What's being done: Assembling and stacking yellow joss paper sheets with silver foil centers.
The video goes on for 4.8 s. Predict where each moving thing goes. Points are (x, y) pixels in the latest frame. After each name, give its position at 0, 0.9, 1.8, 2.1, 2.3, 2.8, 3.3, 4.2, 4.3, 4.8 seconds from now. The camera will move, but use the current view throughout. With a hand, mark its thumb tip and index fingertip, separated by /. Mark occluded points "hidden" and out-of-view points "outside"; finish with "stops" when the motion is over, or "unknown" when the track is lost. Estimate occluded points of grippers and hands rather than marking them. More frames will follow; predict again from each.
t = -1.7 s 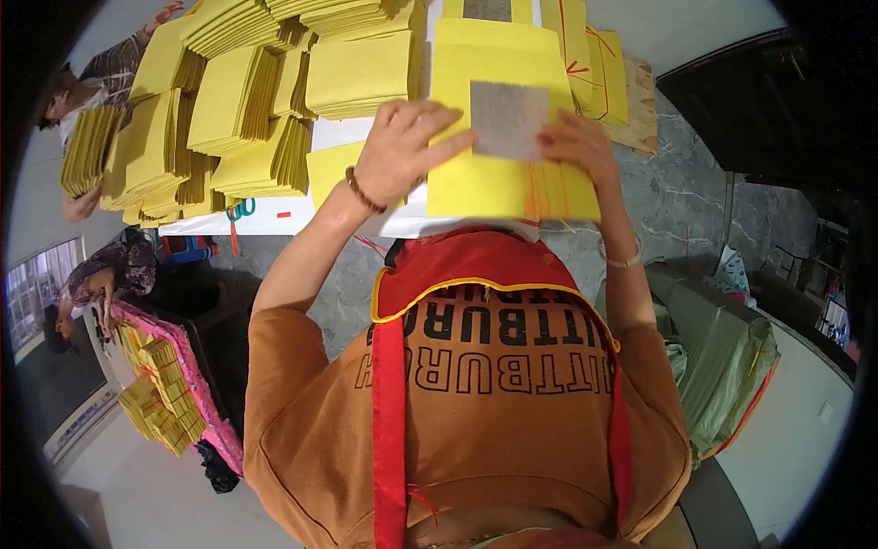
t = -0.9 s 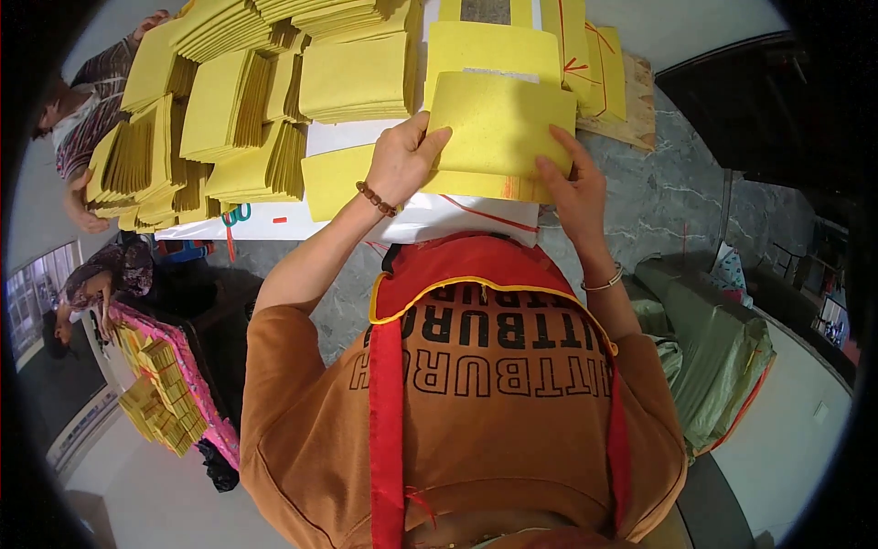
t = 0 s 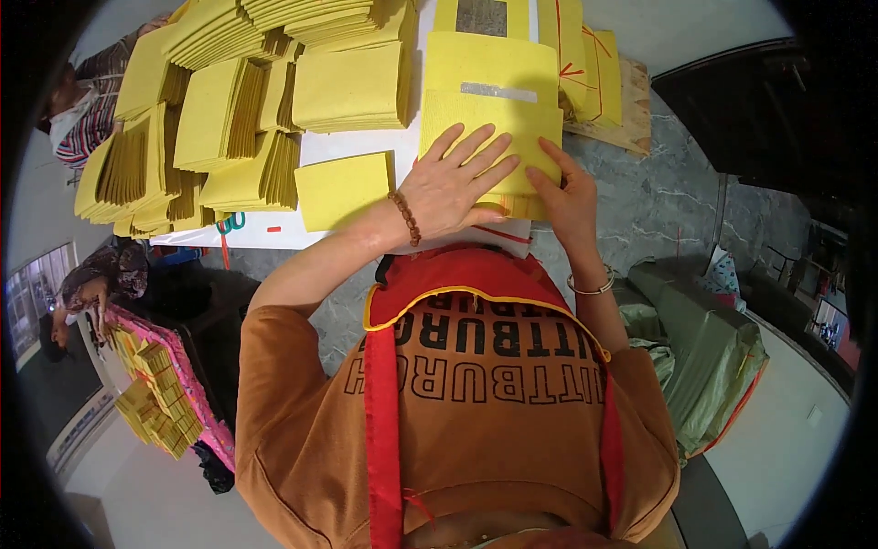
yellow joss paper with silver foil: (491, 143) (483, 152) (344, 193) stops
left hand: (500, 218)/(515, 158) (506, 181)/(525, 140) (371, 224)/(360, 186) (381, 226)/(360, 185) (388, 201)/(382, 174) (477, 217)/(492, 170) (476, 217)/(489, 163) (472, 176)/(470, 173) (471, 175)/(470, 173) (433, 163)/(467, 132)
right hand: (530, 171)/(540, 144) (570, 184)/(569, 146) (552, 182)/(549, 156) (551, 180)/(549, 157) (546, 178)/(543, 160) (572, 169)/(570, 151) (554, 181)/(553, 163) (547, 188)/(545, 176) (546, 186)/(544, 175) (537, 184)/(542, 169)

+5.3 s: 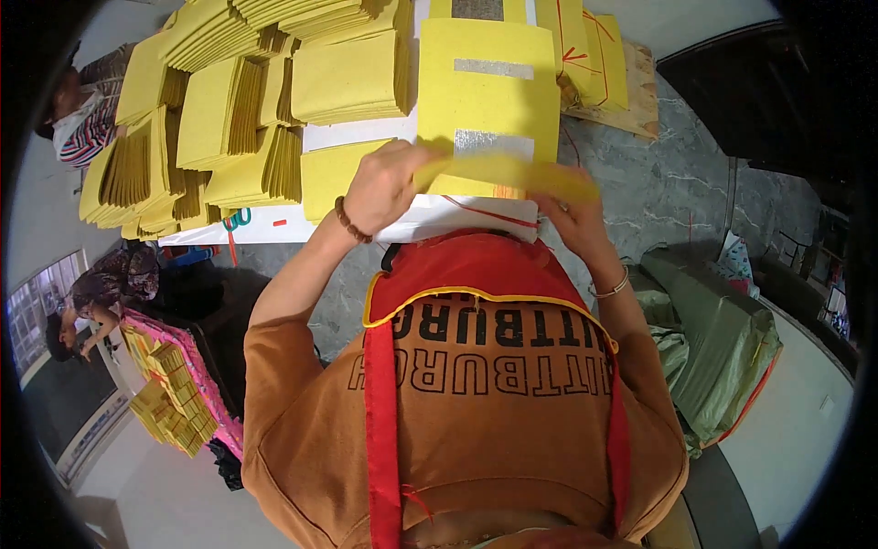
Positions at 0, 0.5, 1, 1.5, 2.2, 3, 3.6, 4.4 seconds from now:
yellow joss paper with silver foil: (494, 154) (492, 120) (493, 122) (491, 124) (339, 170) (340, 179) stops
left hand: (445, 184)/(447, 167) (442, 116)/(422, 131) (499, 181)/(511, 121) (494, 186)/(509, 135) (333, 190)/(339, 157) (392, 178)/(400, 152) (480, 178)/(475, 172) (475, 169)/(476, 156)
right hand: (534, 201)/(531, 182) (535, 147)/(547, 116) (536, 145)/(546, 115) (508, 204)/(524, 159) (566, 163)/(564, 126) (535, 169)/(533, 151) (556, 155)/(531, 151) (530, 167)/(530, 153)

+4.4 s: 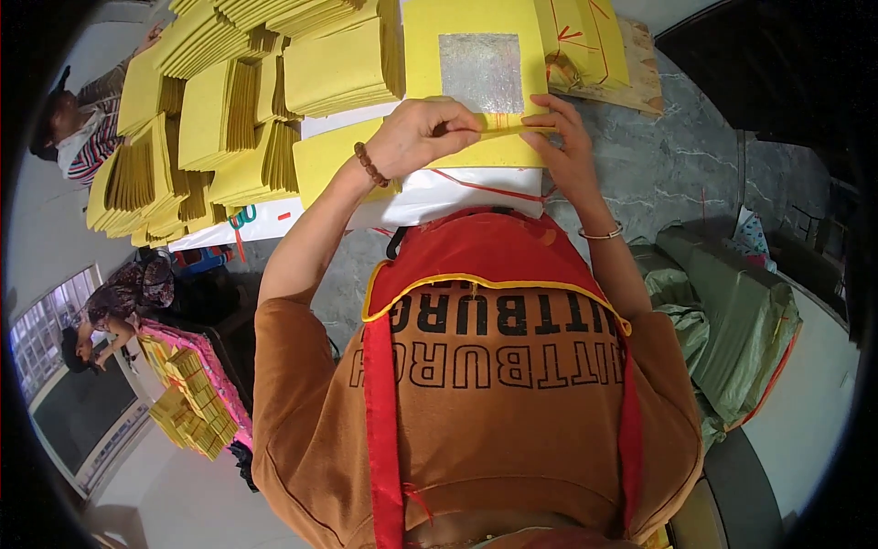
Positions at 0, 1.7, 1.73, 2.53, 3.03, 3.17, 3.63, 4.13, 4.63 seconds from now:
yellow joss paper with silver foil: (477, 74) (480, 91) (482, 98) (473, 96) (473, 93) (474, 95) (472, 93) (475, 95) (339, 157)
left hand: (469, 140)/(469, 128) (413, 121)/(441, 94) (413, 129)/(442, 105) (420, 100)/(410, 117) (437, 105)/(423, 72) (485, 152)/(489, 95) (496, 171)/(493, 105) (492, 131)/(502, 93) (339, 179)/(347, 146)
right hand: (527, 137)/(526, 122) (536, 127)/(542, 93) (536, 129)/(540, 96) (523, 112)/(527, 91) (524, 107)/(529, 90) (524, 107)/(529, 89) (502, 169)/(500, 131) (558, 131)/(552, 98) (542, 125)/(538, 102)

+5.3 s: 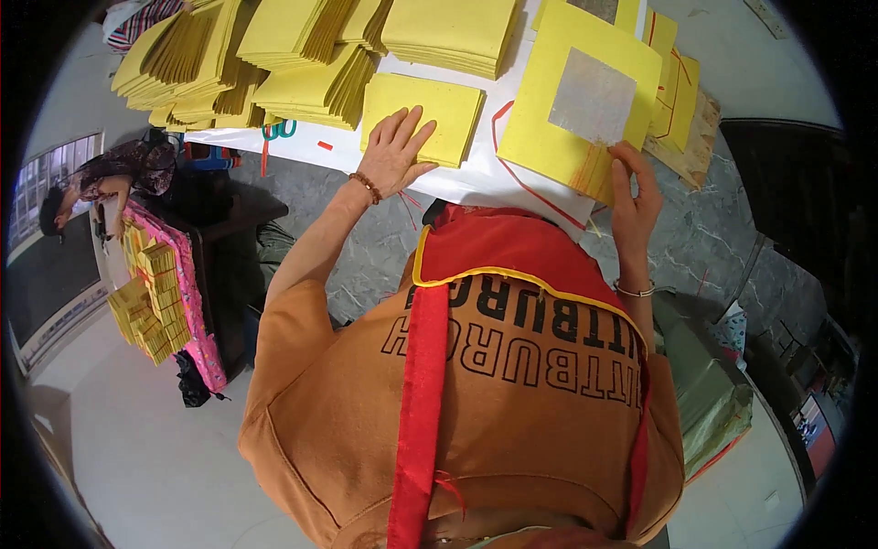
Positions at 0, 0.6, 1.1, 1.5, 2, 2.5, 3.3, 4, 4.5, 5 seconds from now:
yellow joss paper with silver foil: (583, 102) (583, 102) (584, 99) (585, 98) (586, 96) (578, 123) (578, 113) stops
left hand: (432, 163)/(432, 122) (545, 177)/(565, 149) (561, 158)/(558, 150) (560, 153)/(556, 146) (557, 150)/(556, 141) (501, 117)/(546, 120) (532, 89)/(513, 102) (564, 186)/(597, 134) (563, 182)/(590, 133) (573, 145)/(601, 118)
right hand: (616, 165)/(616, 149) (603, 162)/(606, 152) (628, 157)/(608, 151) (634, 156)/(607, 152) (604, 167)/(607, 153) (606, 171)/(615, 153) (606, 143)/(623, 121) (609, 140)/(624, 122) (559, 194)/(583, 159) (673, 179)/(662, 145)

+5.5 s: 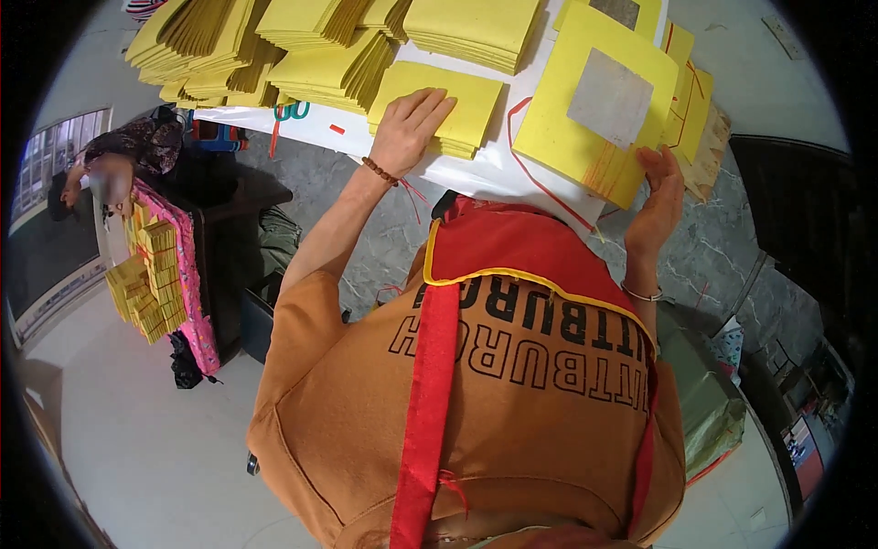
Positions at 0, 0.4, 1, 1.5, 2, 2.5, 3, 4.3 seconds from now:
left hand: (431, 124)/(450, 98) (427, 139)/(452, 108) (538, 144)/(557, 120) (581, 162)/(583, 150) (582, 149)/(576, 142) (578, 143)/(573, 138) (538, 141)/(577, 102) (554, 84)/(523, 92)
right hand: (675, 177)/(662, 146) (664, 175)/(647, 154) (615, 167)/(618, 156) (644, 164)/(623, 157) (647, 163)/(621, 155) (645, 167)/(625, 155) (624, 163)/(626, 151) (629, 143)/(637, 130)

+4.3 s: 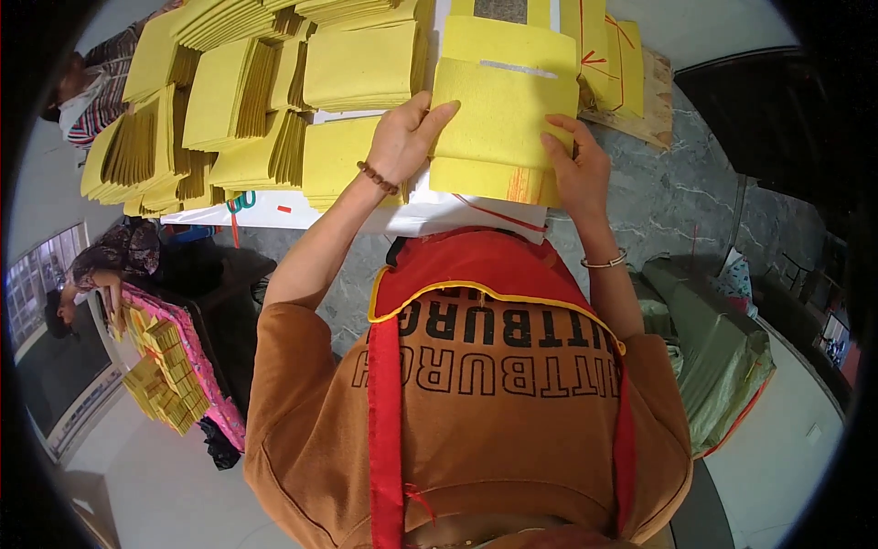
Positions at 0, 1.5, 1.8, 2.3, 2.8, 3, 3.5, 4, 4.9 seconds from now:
yellow joss paper with silver foil: (505, 115) (500, 117) (499, 116) (505, 117) (499, 117) (501, 113) (350, 152) stops
left hand: (452, 109)/(428, 126) (526, 200)/(536, 133) (519, 198)/(531, 136) (473, 121)/(486, 92) (500, 160)/(522, 127) (497, 154)/(519, 118) (340, 180)/(350, 148) (365, 184)/(362, 163) (487, 180)/(482, 169)
right hand: (545, 137)/(550, 121) (543, 135)/(550, 119) (512, 197)/(524, 155) (513, 195)/(525, 152) (601, 157)/(588, 133) (590, 157)/(588, 132) (568, 154)/(564, 139) (561, 156)/(562, 142) (560, 153)/(549, 148)

